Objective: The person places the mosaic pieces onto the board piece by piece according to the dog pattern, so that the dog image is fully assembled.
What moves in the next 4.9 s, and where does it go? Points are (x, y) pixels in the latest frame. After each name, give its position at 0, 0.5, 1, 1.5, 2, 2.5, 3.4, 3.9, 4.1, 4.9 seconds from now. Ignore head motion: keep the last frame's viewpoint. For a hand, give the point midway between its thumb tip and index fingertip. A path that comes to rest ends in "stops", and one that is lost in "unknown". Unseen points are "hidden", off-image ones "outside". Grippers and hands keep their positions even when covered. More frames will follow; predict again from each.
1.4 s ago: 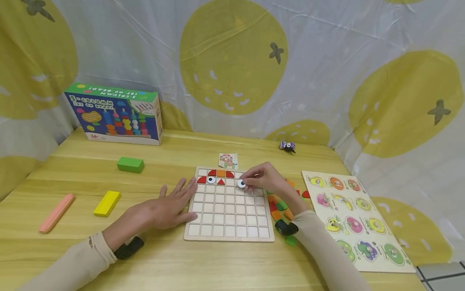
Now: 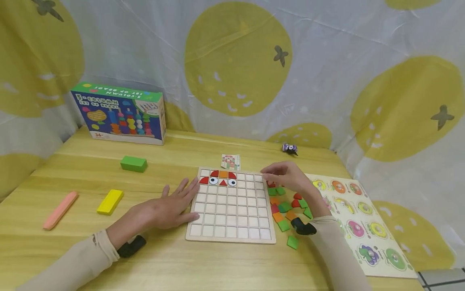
red quarter-circle tile: (297, 196) (297, 196) (297, 196) (296, 196) (293, 198) (288, 197) (287, 192) (268, 191) (259, 189) (243, 184)
right hand: (257, 176) (280, 180) (293, 193) (295, 199) (293, 200) (284, 200) (282, 196) (263, 193) (253, 189) (237, 182)

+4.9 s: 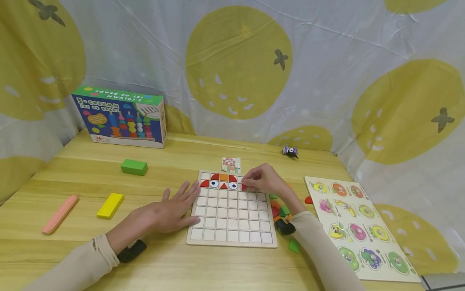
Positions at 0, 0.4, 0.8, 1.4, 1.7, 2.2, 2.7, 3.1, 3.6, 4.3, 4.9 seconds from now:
green square tile: (281, 193) (281, 193) (281, 193) (281, 193) (281, 193) (281, 193) (281, 193) (282, 193) (279, 192) (239, 188) (206, 191)
right hand: (238, 185) (241, 185) (240, 188) (241, 190) (246, 186) (272, 186) (278, 195) (280, 196) (278, 191) (237, 186) (203, 188)

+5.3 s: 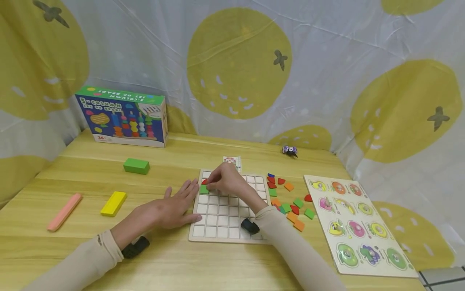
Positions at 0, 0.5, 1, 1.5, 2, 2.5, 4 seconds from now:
red quarter-circle tile: (281, 181) (281, 181) (281, 181) (281, 181) (281, 181) (281, 180) (260, 187)
right hand: (201, 187) (209, 186) (254, 187) (271, 188) (282, 185) (277, 183) (256, 185)

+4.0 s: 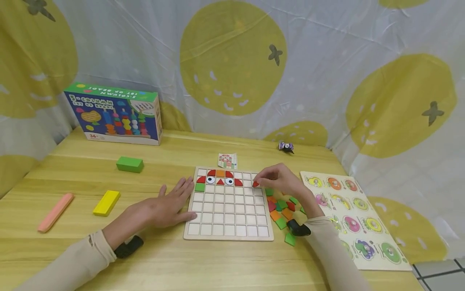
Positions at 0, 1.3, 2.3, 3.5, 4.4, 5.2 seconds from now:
red quarter-circle tile: (256, 184) (209, 190) stops
red quarter-circle tile: (268, 182) (268, 182) (268, 182) (268, 182) (266, 183) (255, 185)
right hand: (251, 182) (205, 187) (223, 182) (264, 180) (262, 187) (250, 185)

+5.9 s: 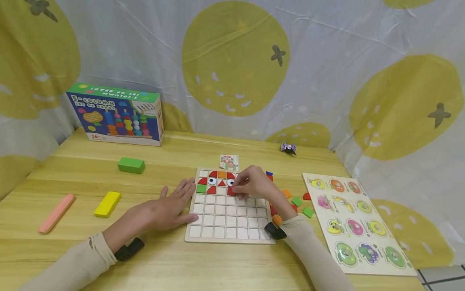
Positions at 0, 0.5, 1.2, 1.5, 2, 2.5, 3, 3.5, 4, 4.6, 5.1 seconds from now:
green square tile: (272, 195) (272, 195) (272, 195) (272, 195) (272, 196) (272, 194) (266, 191) (245, 192) (241, 192) stops
right hand: (228, 192) (227, 192) (266, 189) (270, 195) (270, 197) (270, 196) (265, 190) (243, 189) (239, 190) (240, 189) (262, 198)

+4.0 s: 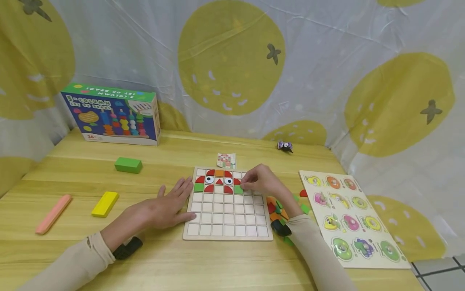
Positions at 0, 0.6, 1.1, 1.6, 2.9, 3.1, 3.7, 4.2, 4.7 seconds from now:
red quarter-circle tile: (271, 208) (271, 208) (271, 208) (271, 207) (245, 197) (235, 195) (208, 198) (199, 197) (200, 197)
right hand: (236, 188) (237, 187) (259, 196) (267, 209) (239, 202) (231, 198) (203, 197) (194, 196) (198, 197)

